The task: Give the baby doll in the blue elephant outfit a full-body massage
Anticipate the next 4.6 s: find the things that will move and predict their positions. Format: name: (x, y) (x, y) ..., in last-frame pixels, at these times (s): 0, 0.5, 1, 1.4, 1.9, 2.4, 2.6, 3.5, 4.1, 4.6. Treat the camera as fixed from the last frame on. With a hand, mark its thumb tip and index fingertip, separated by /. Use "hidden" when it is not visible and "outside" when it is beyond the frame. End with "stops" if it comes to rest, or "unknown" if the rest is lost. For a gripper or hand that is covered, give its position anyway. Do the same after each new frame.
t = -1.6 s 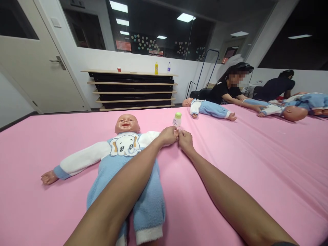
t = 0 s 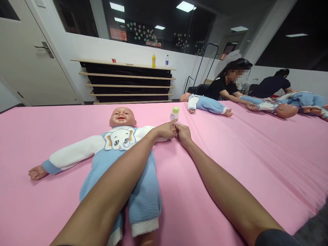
left hand: (175, 137)/(180, 124) (175, 122)/(172, 121) (164, 114)/(162, 111) (159, 108)/(171, 118) (169, 120)/(165, 113) (162, 108)/(164, 112) (173, 123)/(173, 121) unknown

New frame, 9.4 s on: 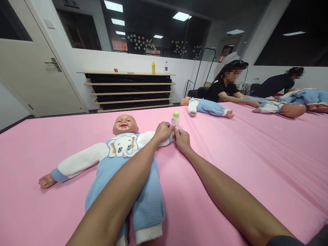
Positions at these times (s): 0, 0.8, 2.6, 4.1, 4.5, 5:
left hand: (176, 126)/(173, 131) (177, 126)/(175, 131) (177, 132)/(174, 137) (173, 140)/(170, 136) stops

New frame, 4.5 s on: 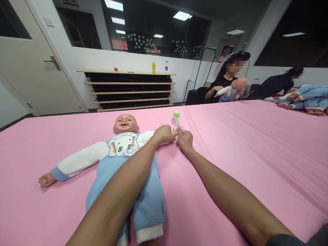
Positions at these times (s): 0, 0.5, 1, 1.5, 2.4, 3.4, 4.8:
left hand: (172, 140)/(170, 136) (172, 139)/(170, 136) (172, 141)/(170, 138) (172, 143)/(171, 139) (172, 141)/(171, 139) (171, 138)/(170, 136) (176, 129)/(178, 129)

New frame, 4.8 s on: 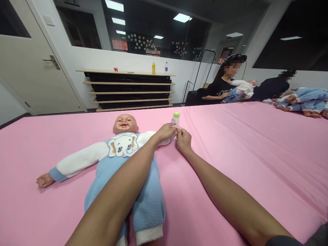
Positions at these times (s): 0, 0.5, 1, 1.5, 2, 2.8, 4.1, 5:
left hand: (176, 130)/(178, 130) (175, 128)/(173, 133) (176, 135)/(173, 138) (174, 139)/(171, 139) (174, 136)/(172, 137) (176, 130)/(173, 135) (174, 130)/(171, 135) (174, 127)/(172, 134)

